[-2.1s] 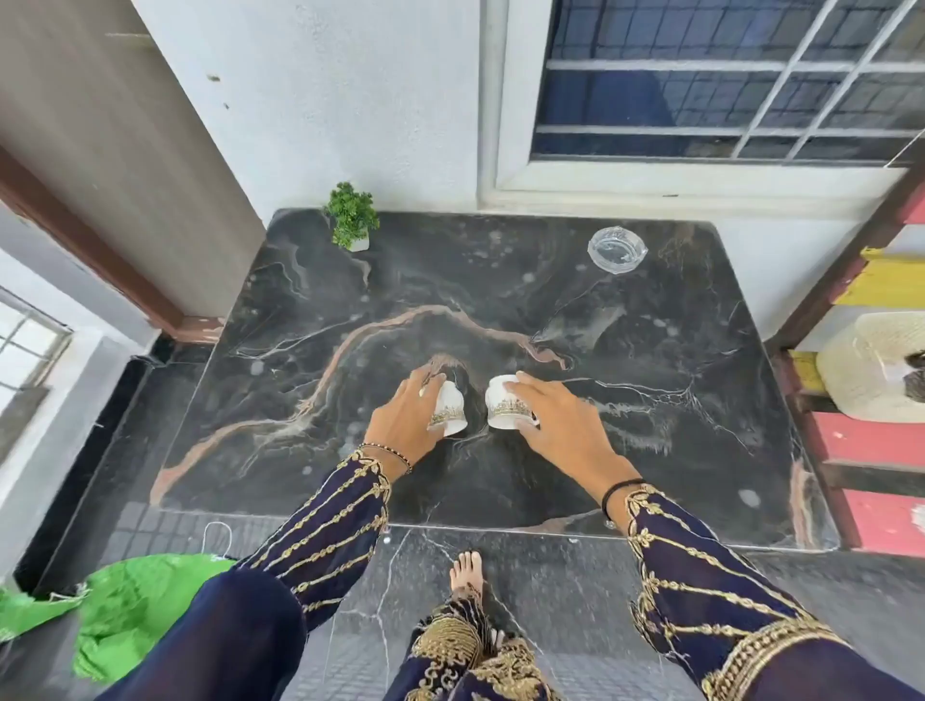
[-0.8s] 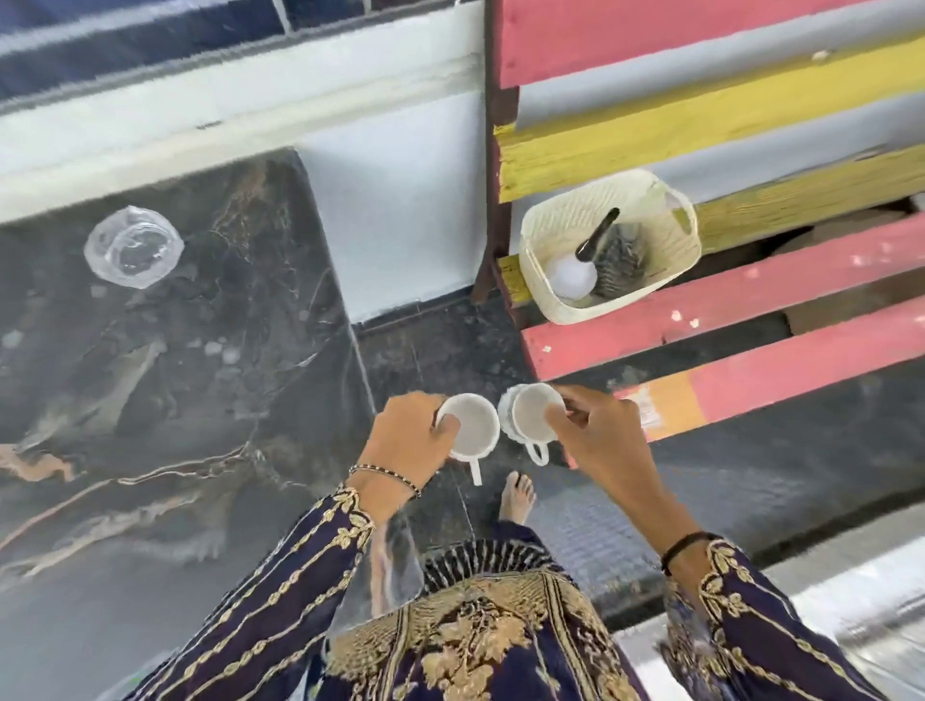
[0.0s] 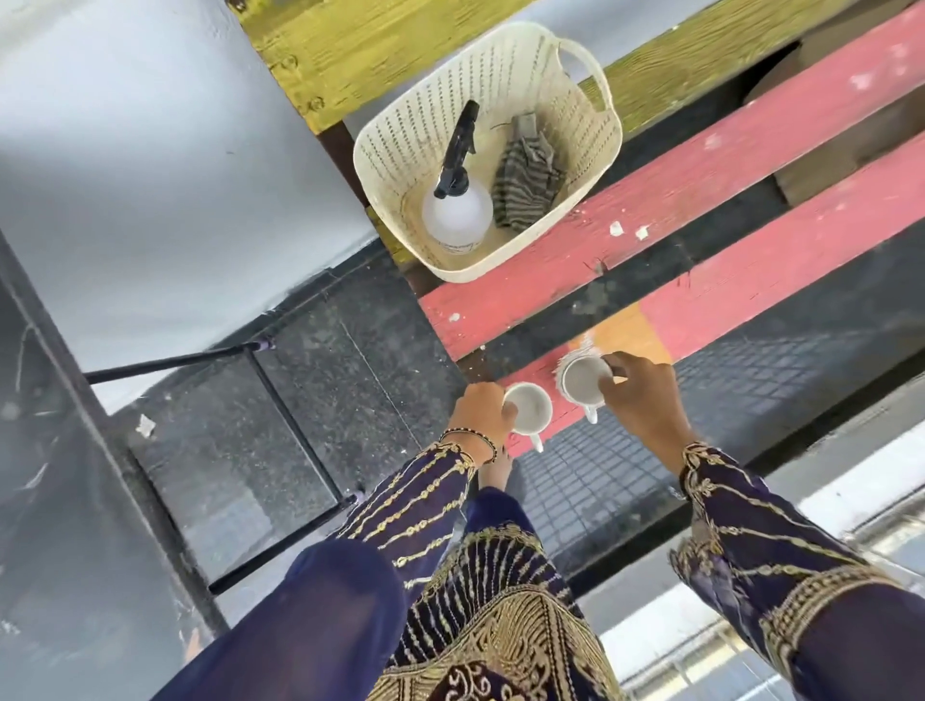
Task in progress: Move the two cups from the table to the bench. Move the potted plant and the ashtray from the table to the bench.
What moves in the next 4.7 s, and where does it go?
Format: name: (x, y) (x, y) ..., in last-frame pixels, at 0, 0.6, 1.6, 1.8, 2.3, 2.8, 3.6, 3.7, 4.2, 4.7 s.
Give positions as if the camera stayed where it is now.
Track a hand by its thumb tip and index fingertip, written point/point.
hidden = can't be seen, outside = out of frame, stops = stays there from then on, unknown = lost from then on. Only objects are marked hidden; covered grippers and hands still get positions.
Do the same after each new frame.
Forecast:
small potted plant: outside outside outside outside outside outside outside outside (168, 366) (592, 275)
clear glass ashtray: outside outside outside outside outside outside outside outside (387, 348) (649, 326)
left hand: (506, 402)/(496, 404) (498, 399)/(474, 387) outside outside outside outside outside outside (168, 394)/(162, 362) (580, 297)/(592, 271)
right hand: (605, 378)/(601, 365) (587, 369)/(589, 357) outside outside outside outside outside outside (407, 359)/(422, 340) (682, 346)/(696, 338)

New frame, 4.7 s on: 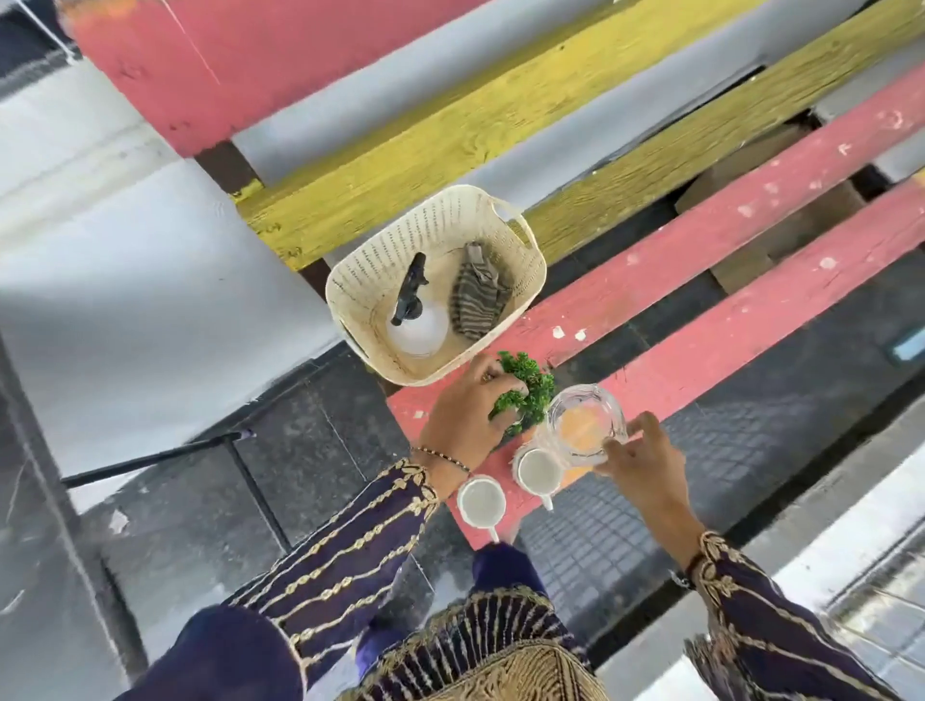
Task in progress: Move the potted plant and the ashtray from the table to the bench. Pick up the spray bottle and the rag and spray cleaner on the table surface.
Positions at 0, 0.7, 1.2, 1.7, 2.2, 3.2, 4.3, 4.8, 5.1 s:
small potted plant: (522, 390) (591, 314) (586, 316) (585, 318) (585, 318) (585, 318) (585, 318) hidden hidden
clear glass ashtray: (585, 423) (626, 407) (628, 405) (608, 399) (608, 399) (608, 399) hidden hidden hidden
spray bottle with black trigger: (416, 319) (416, 319) (416, 319) (416, 319) (416, 319) (497, 268) outside outside outside
striped rag: (480, 293) (480, 293) (480, 293) (480, 293) (480, 293) (472, 302) outside outside hidden
left hand: (513, 409)/(522, 387) (572, 330)/(592, 319) (582, 344)/(595, 321) (551, 339)/(552, 307) (383, 337)/(389, 322) (481, 327)/(458, 326) outside outside unknown
right hand: (612, 442)/(623, 435) (654, 425)/(662, 418) (644, 423)/(661, 413) (598, 378)/(600, 383) (408, 329)/(436, 284) (488, 268)/(513, 229) outside unknown

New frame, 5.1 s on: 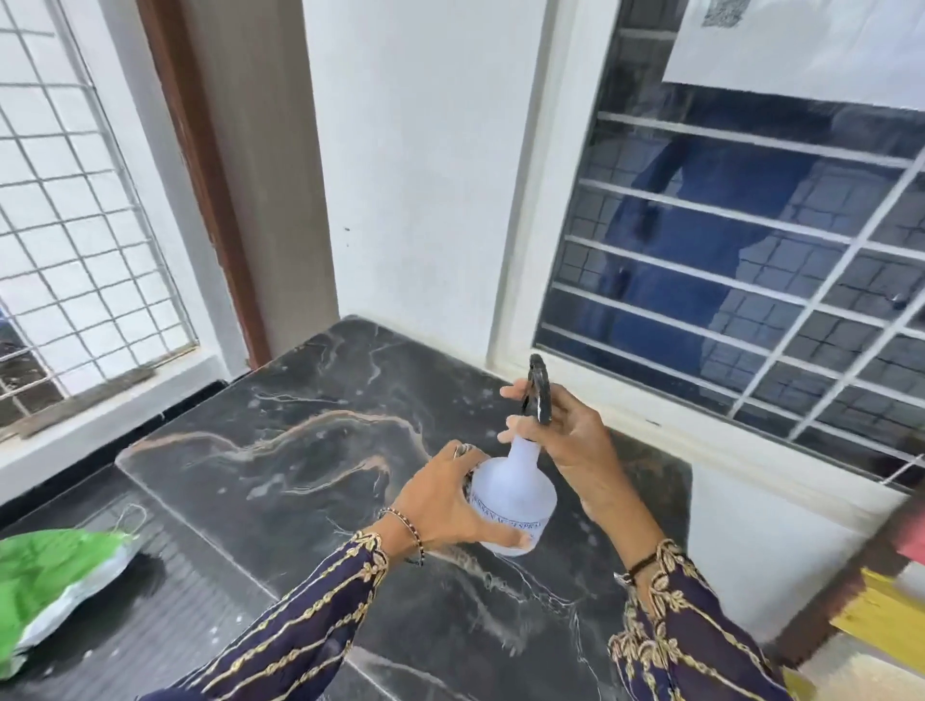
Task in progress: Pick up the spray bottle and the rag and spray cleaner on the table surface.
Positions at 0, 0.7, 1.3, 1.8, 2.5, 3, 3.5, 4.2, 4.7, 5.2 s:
spray bottle with black trigger: (515, 484) (403, 399) (376, 396) (388, 440) (468, 548) (523, 483) (556, 449) (731, 626) outside outside
striped rag: (468, 471) (313, 386) (247, 369) (179, 409) (228, 463) (333, 423) (386, 386) (476, 468) (433, 564) (308, 654)
left hand: (526, 539)/(500, 470) (348, 393)/(332, 373) (265, 364)/(262, 356) (194, 400)/(190, 394) (238, 439)/(238, 431) (340, 408)/(340, 403) (392, 375)/(394, 369) (475, 453)/(475, 441) (432, 539)/(428, 519) (319, 624)/(320, 593)
right hand: (512, 422)/(515, 394) (386, 325)/(393, 370) (365, 328)/(376, 377) (353, 372)/(366, 422) (417, 457)/(428, 504) (501, 394)/(509, 441) (552, 370)/(554, 416) (713, 495)/(714, 553) (698, 621)/(704, 700) outside

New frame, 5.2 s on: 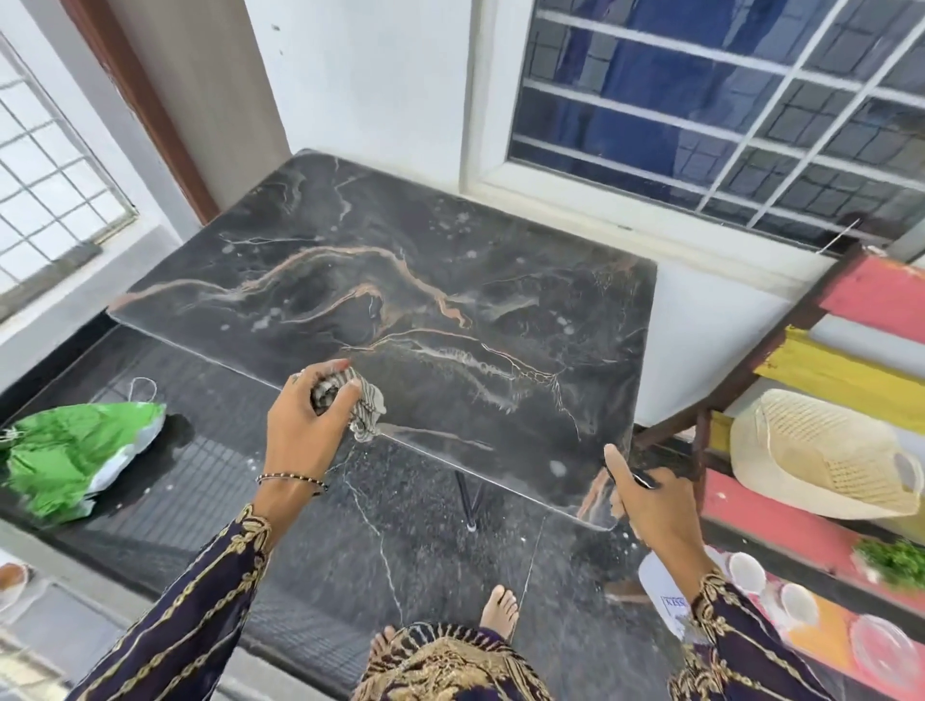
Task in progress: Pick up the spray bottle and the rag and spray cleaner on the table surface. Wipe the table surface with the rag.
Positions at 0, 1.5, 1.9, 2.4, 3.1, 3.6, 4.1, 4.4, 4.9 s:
spray bottle with black trigger: (666, 578) (892, 410) (828, 414) (807, 421) (874, 400) hidden hidden hidden hidden
striped rag: (351, 402) (771, 364) (765, 384) (746, 385) (665, 354) (450, 354) (281, 226) (274, 273) (272, 258)
left hand: (355, 384)/(349, 365) (774, 365)/(769, 336) (768, 388)/(766, 351) (754, 391)/(742, 357) (670, 356)/(655, 303) (423, 325)/(408, 284) (274, 255)/(269, 234) (243, 292)/(246, 278) (128, 275)/(134, 272)
right hand: (617, 441)/(621, 508) (849, 360)/(855, 391) (797, 410)/(822, 406) (781, 439)/(811, 423) (684, 335)/(670, 329) (473, 309)/(464, 321) (324, 242)/(315, 237) (294, 276)/(294, 274) (242, 262)/(250, 237)

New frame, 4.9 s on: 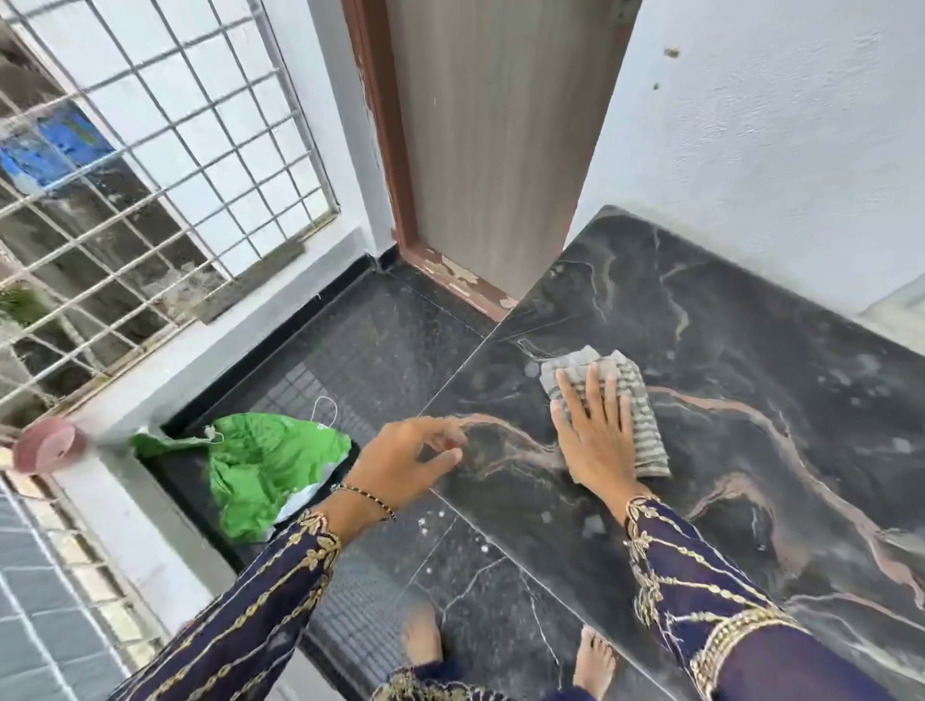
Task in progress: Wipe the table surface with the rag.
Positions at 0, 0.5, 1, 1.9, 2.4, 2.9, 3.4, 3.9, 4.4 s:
striped rag: (607, 411) (484, 463) (562, 447) (607, 260) (640, 235) (704, 278) (597, 397) (585, 562) (699, 392)
left hand: (458, 450)/(465, 444) (422, 432)/(429, 421) (437, 437)/(446, 426) (560, 378)/(550, 297) (553, 383)/(546, 305) (562, 381)/(546, 298) (556, 434)/(535, 379) (568, 487)/(541, 471) (666, 433)/(610, 366)
right hand: (562, 406)/(572, 367) (444, 510)/(428, 468) (508, 473)/(505, 427) (572, 273)/(564, 246) (604, 242)/(599, 216) (654, 284)/(657, 255) (546, 426)/(533, 388) (547, 609)/(518, 564) (657, 418)/(641, 384)

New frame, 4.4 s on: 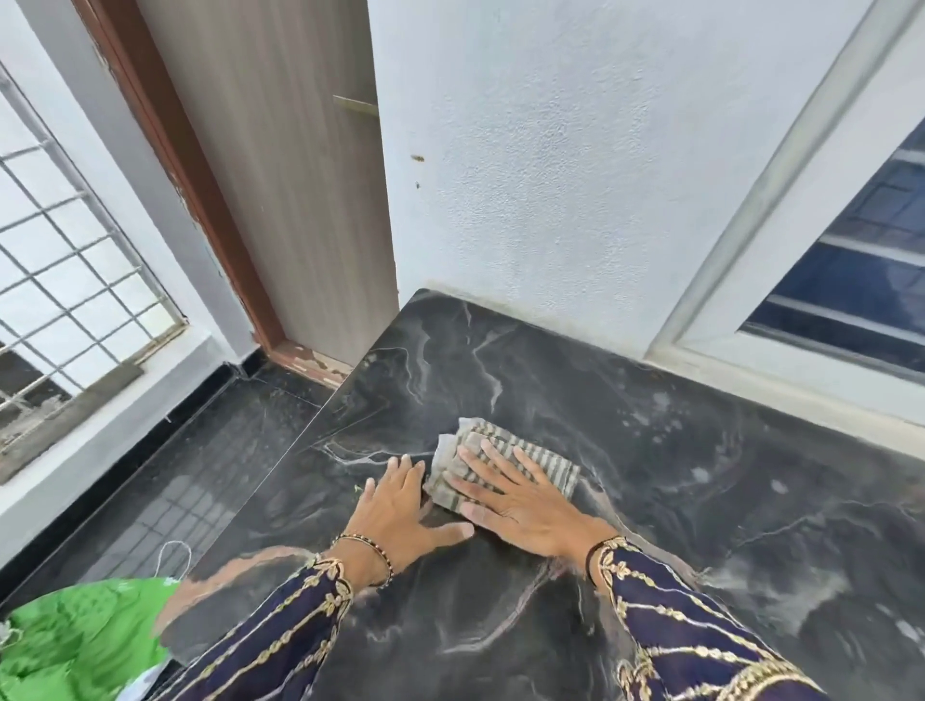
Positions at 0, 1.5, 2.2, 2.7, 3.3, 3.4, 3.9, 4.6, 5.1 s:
striped rag: (503, 467) (549, 509) outside (644, 597) (644, 387) (645, 383) (759, 419) (720, 674) outside
left hand: (470, 523)/(418, 456) (484, 549)/(455, 494) outside/(453, 667) (597, 656)/(554, 566) (598, 559)/(538, 452) (598, 560)/(540, 458) (605, 559)/(545, 462) outside/(596, 634) outside
right hand: (467, 506)/(447, 471) (502, 551)/(489, 500) outside (601, 639)/(574, 583) (609, 402)/(596, 371) (608, 400)/(596, 370) (713, 428)/(706, 395) outside/(640, 651) outside

